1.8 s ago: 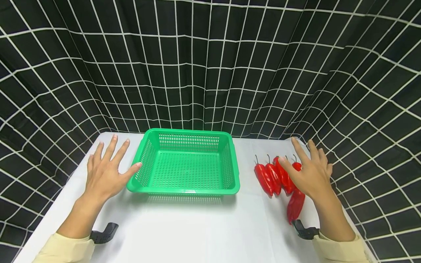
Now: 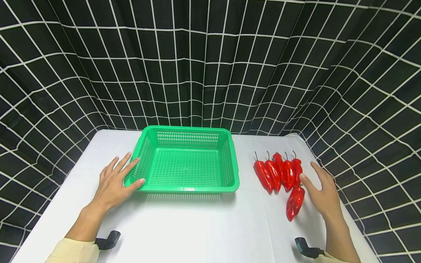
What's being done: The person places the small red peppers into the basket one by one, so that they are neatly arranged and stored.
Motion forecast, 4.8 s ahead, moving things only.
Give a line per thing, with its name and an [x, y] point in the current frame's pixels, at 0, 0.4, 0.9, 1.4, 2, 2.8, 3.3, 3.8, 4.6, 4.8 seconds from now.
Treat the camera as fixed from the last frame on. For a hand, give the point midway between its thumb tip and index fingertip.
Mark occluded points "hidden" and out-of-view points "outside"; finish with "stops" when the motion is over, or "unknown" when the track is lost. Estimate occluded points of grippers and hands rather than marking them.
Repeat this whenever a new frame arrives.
small red pepper: [295, 202] [295, 202] [295, 202] [295, 202] [295, 201] [298, 204] [303, 194] [298, 183] [269, 163] [260, 161]
right hand: [312, 170] [318, 174] [318, 182] [310, 188] [305, 191] [308, 193] [314, 181] [311, 168] [280, 148] [270, 146]

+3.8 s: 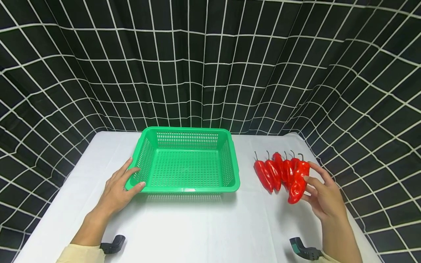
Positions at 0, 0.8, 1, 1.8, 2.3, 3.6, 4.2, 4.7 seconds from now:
small red pepper: [299, 182] [269, 163] [260, 161] [223, 156] [204, 157] [175, 163] [167, 166] [161, 168]
right hand: [311, 167] [280, 148] [270, 146] [233, 143] [212, 145] [181, 151] [172, 154] [166, 156]

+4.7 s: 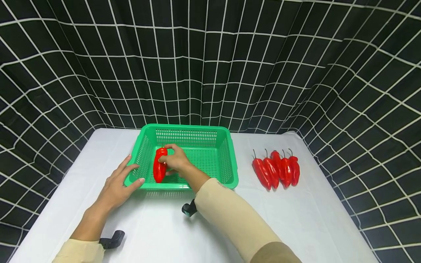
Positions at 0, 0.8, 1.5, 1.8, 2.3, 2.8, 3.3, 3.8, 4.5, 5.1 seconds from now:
right hand: [165, 154] [162, 158] [160, 159] [159, 157] [163, 153] [170, 149] [186, 143] [211, 139] [246, 138] [268, 142]

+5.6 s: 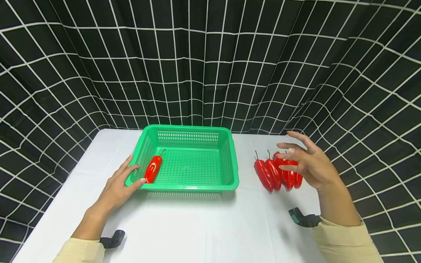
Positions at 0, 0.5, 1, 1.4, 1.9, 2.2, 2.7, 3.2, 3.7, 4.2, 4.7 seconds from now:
right hand: [292, 141] [306, 142] [314, 145] [319, 147] [317, 152] [312, 156] [306, 159] [302, 161] [303, 164] [306, 166] [312, 166]

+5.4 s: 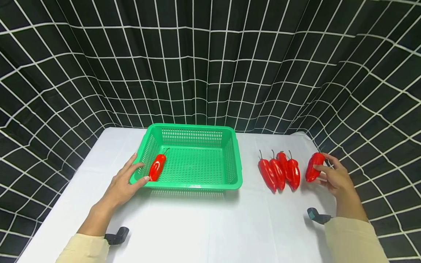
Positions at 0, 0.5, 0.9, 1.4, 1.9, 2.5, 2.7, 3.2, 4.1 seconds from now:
small red pepper: [314, 167] [312, 162] [308, 158] [298, 155] [282, 154] [255, 152] [248, 153] [233, 155] [208, 156]
right hand: [321, 157] [322, 152] [319, 148] [309, 145] [292, 143] [264, 141] [256, 142] [242, 143] [214, 146]

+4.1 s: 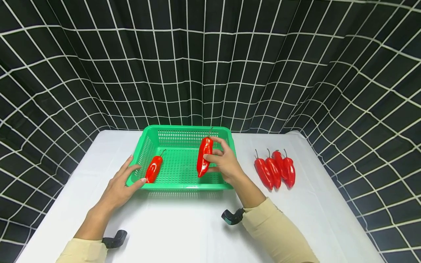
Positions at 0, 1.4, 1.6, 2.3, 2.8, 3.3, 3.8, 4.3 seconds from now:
small red pepper: [205, 156] [181, 157] [177, 159] [169, 163] [167, 165] [167, 167] [163, 170] [164, 169]
right hand: [211, 146] [185, 149] [181, 150] [173, 156] [171, 157] [171, 161] stops

